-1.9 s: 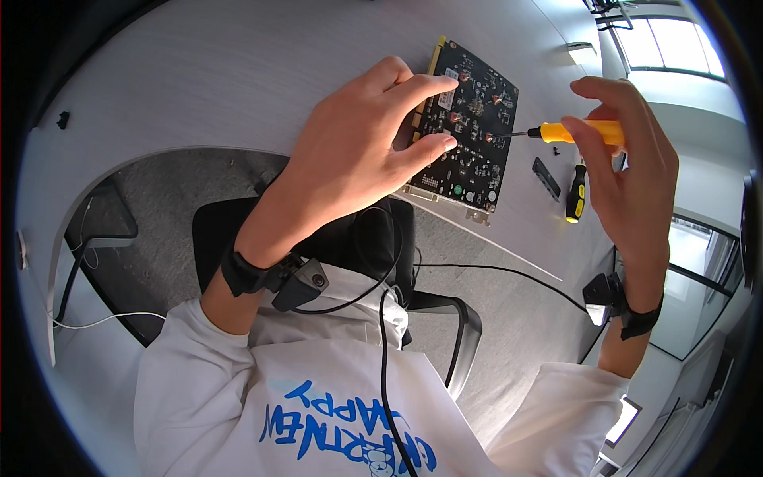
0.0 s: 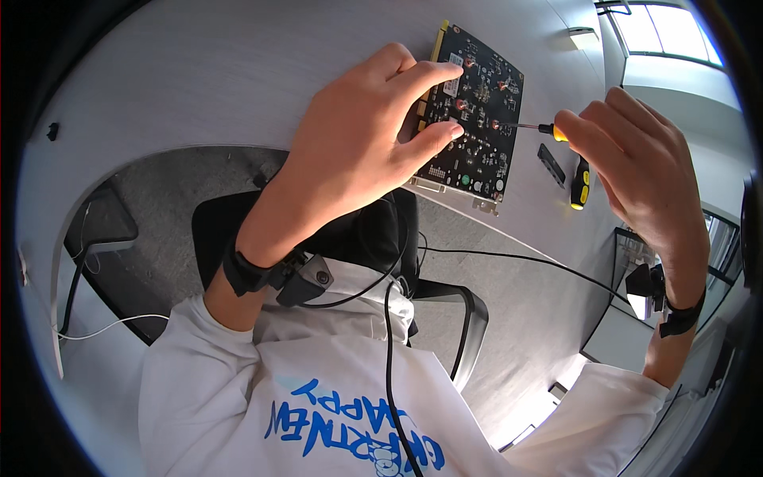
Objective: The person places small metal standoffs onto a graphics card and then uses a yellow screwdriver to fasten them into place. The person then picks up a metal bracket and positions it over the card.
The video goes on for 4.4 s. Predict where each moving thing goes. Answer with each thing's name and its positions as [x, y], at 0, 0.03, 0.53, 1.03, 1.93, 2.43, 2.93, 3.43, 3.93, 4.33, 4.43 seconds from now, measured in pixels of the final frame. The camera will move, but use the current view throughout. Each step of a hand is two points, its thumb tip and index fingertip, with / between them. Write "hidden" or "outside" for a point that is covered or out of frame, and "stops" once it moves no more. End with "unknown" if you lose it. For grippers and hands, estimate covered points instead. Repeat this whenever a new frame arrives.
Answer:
yellow-handled screwdriver: [558, 131] [558, 131] [560, 142] [553, 144] [539, 145] [551, 155] [563, 153] [526, 149] [561, 167] [567, 164] [532, 157]
left hand: [446, 128]/[455, 70] [446, 128]/[455, 70] [452, 136]/[469, 78] [460, 146]/[465, 86] [450, 154]/[478, 93] [448, 152]/[479, 96] [459, 158]/[468, 95] [456, 157]/[471, 92] [457, 162]/[484, 95] stops
right hand: [575, 145]/[564, 121] [577, 146]/[563, 119] [576, 152]/[559, 120] [574, 158]/[566, 127] [555, 159]/[556, 139] [550, 170]/[552, 158] [547, 156]/[553, 141] [565, 165]/[550, 137] [567, 176]/[557, 147] [564, 175]/[557, 152] [556, 172]/[553, 154]

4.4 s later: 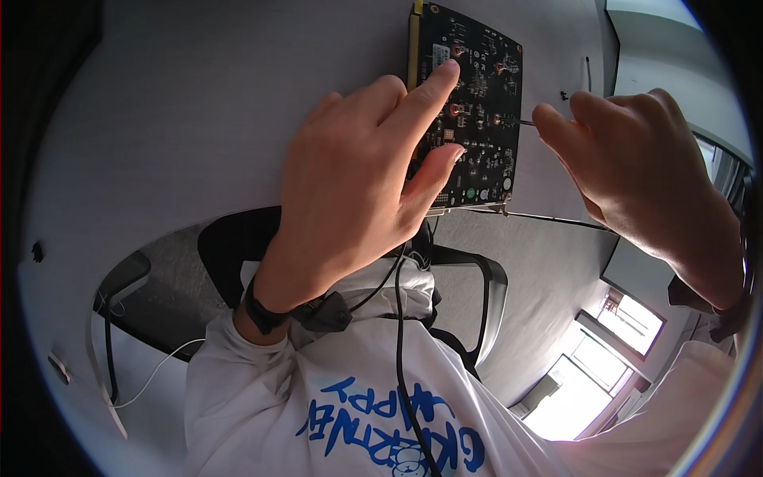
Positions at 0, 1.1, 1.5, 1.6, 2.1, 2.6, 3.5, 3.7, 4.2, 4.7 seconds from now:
yellow-handled screwdriver: [533, 124] [622, 126] [605, 148] [594, 141] [570, 127] [558, 127] [536, 98] [533, 99] [538, 100] [523, 76]
left hand: [449, 148]/[470, 66] [439, 141]/[451, 65] [438, 138]/[450, 65] [436, 140]/[451, 74] [433, 142]/[458, 90] [432, 143]/[455, 91] [440, 138]/[454, 84] [439, 139]/[452, 85] [502, 135]/[516, 51] [490, 98]/[510, 42]
right hand: [564, 139]/[558, 120] [625, 141]/[593, 87] [614, 157]/[605, 132] [612, 152]/[593, 125] [595, 142]/[577, 115] [582, 141]/[562, 116] [564, 110]/[570, 83] [553, 113]/[557, 80] [527, 91]/[547, 46] [554, 114]/[599, 76]

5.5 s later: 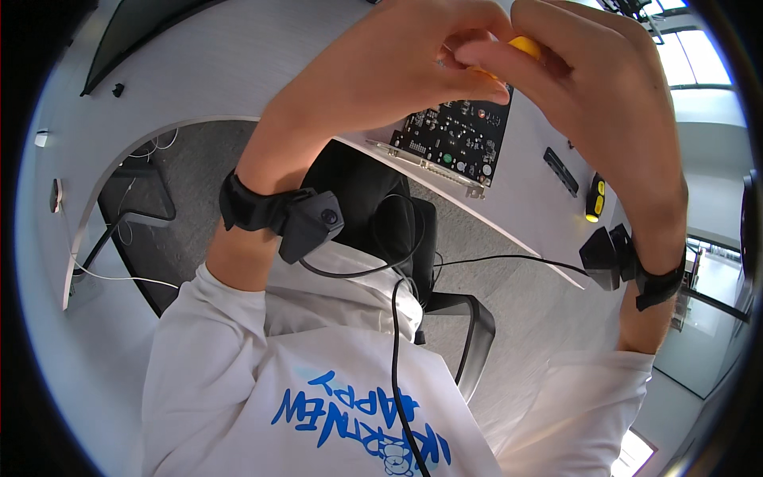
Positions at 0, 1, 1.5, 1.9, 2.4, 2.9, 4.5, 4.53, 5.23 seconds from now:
yellow-handled screwdriver: [489, 69] [499, 54] [495, 48] [499, 58] [485, 68] [498, 94] [520, 112] [521, 116] [499, 122]
left hand: [506, 87]/[515, 51] [487, 81]/[504, 51] [486, 70]/[500, 50] [491, 88]/[503, 59] [475, 85]/[485, 49] [439, 124]/[445, 54] [455, 145]/[455, 81] [455, 146]/[456, 82] [461, 159]/[463, 90]
right hand: [494, 59]/[525, 41] [494, 40]/[533, 29] [493, 40]/[522, 25] [490, 65]/[540, 56] [487, 73]/[512, 41] [525, 116]/[511, 83] [542, 119]/[510, 91] [546, 121]/[513, 92] [551, 133]/[526, 104]

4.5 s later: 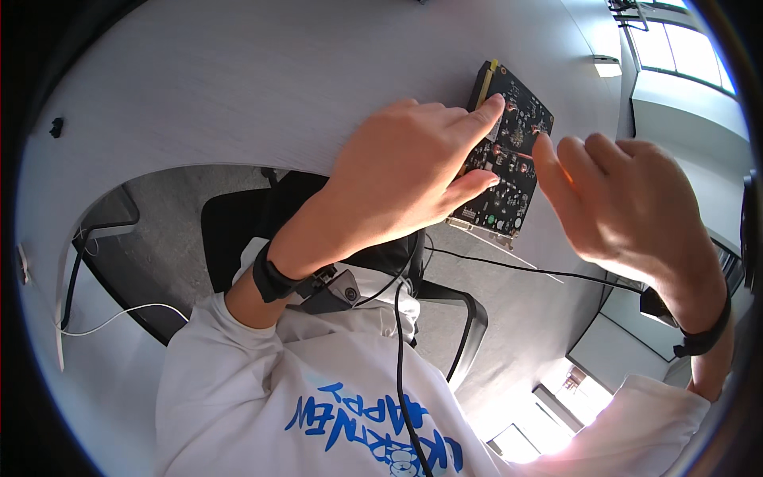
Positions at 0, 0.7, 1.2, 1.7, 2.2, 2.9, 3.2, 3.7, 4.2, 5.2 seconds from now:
yellow-handled screwdriver: [559, 169] [531, 164] [531, 166] [536, 165] [535, 168] [573, 180] [551, 180] [546, 181] [550, 179] [561, 174]
left hand: [482, 181]/[493, 110] [485, 193]/[497, 118] [484, 191]/[509, 111] [486, 193]/[500, 124] [483, 188]/[515, 112] [487, 197]/[522, 113] [484, 198]/[517, 115] [488, 202]/[516, 120] [486, 203]/[510, 124] [487, 198]/[504, 126]
right hand: [580, 178]/[558, 144] [580, 188]/[565, 155] [575, 188]/[565, 166] [559, 187]/[566, 179] [558, 188]/[565, 183] [575, 198]/[557, 158] [568, 205]/[566, 179] [584, 206]/[568, 179] [567, 200]/[567, 174] [554, 180]/[564, 182]

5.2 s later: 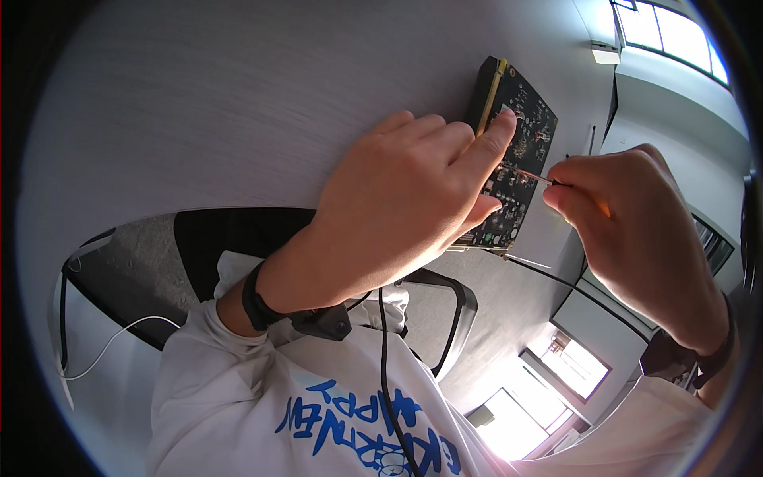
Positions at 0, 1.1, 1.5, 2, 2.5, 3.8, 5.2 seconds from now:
yellow-handled screwdriver: [560, 186] [498, 367] [500, 372] [534, 348] [526, 385] [607, 235] [603, 176]
left hand: [476, 204]/[499, 127] [475, 362]/[470, 348] [465, 376]/[464, 375] [504, 352]/[501, 350] [474, 374]/[479, 369] [475, 145]/[478, 118] [462, 177]/[480, 89]
right hand: [553, 193]/[563, 194] [488, 354]/[503, 349] [490, 368]/[504, 362] [528, 343]/[539, 343] [546, 404]/[548, 367] [644, 255]/[611, 211] [637, 198]/[598, 155]

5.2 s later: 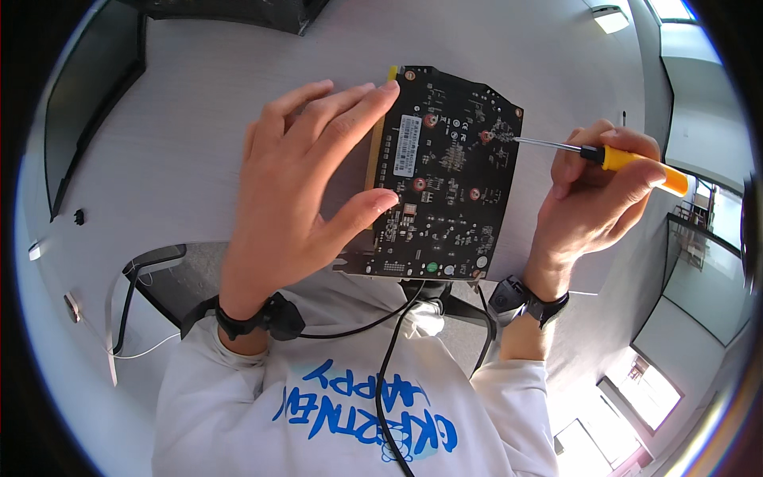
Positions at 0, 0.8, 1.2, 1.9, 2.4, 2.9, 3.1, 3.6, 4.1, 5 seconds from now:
yellow-handled screwdriver: [612, 157] [587, 145] [581, 139] [587, 133] [567, 131] [581, 156] [564, 146] [563, 137] [587, 128] [588, 139]
left hand: [396, 195]/[389, 92] [385, 185]/[377, 91] [380, 183]/[380, 90] [376, 177]/[383, 93] [545, 179]/[594, 105] [629, 147]/[639, 108] [633, 159]/[641, 121] [640, 215]/[630, 133] [582, 166]/[586, 133] [587, 183]/[592, 137]
right hand: [667, 179]/[600, 130] [624, 144]/[579, 123] [615, 134]/[574, 119] [540, 110]/[550, 123] [531, 133]/[537, 121] [613, 171]/[630, 93] [651, 181]/[682, 112] [636, 134]/[635, 96] [628, 140]/[640, 86] [606, 133]/[613, 101]

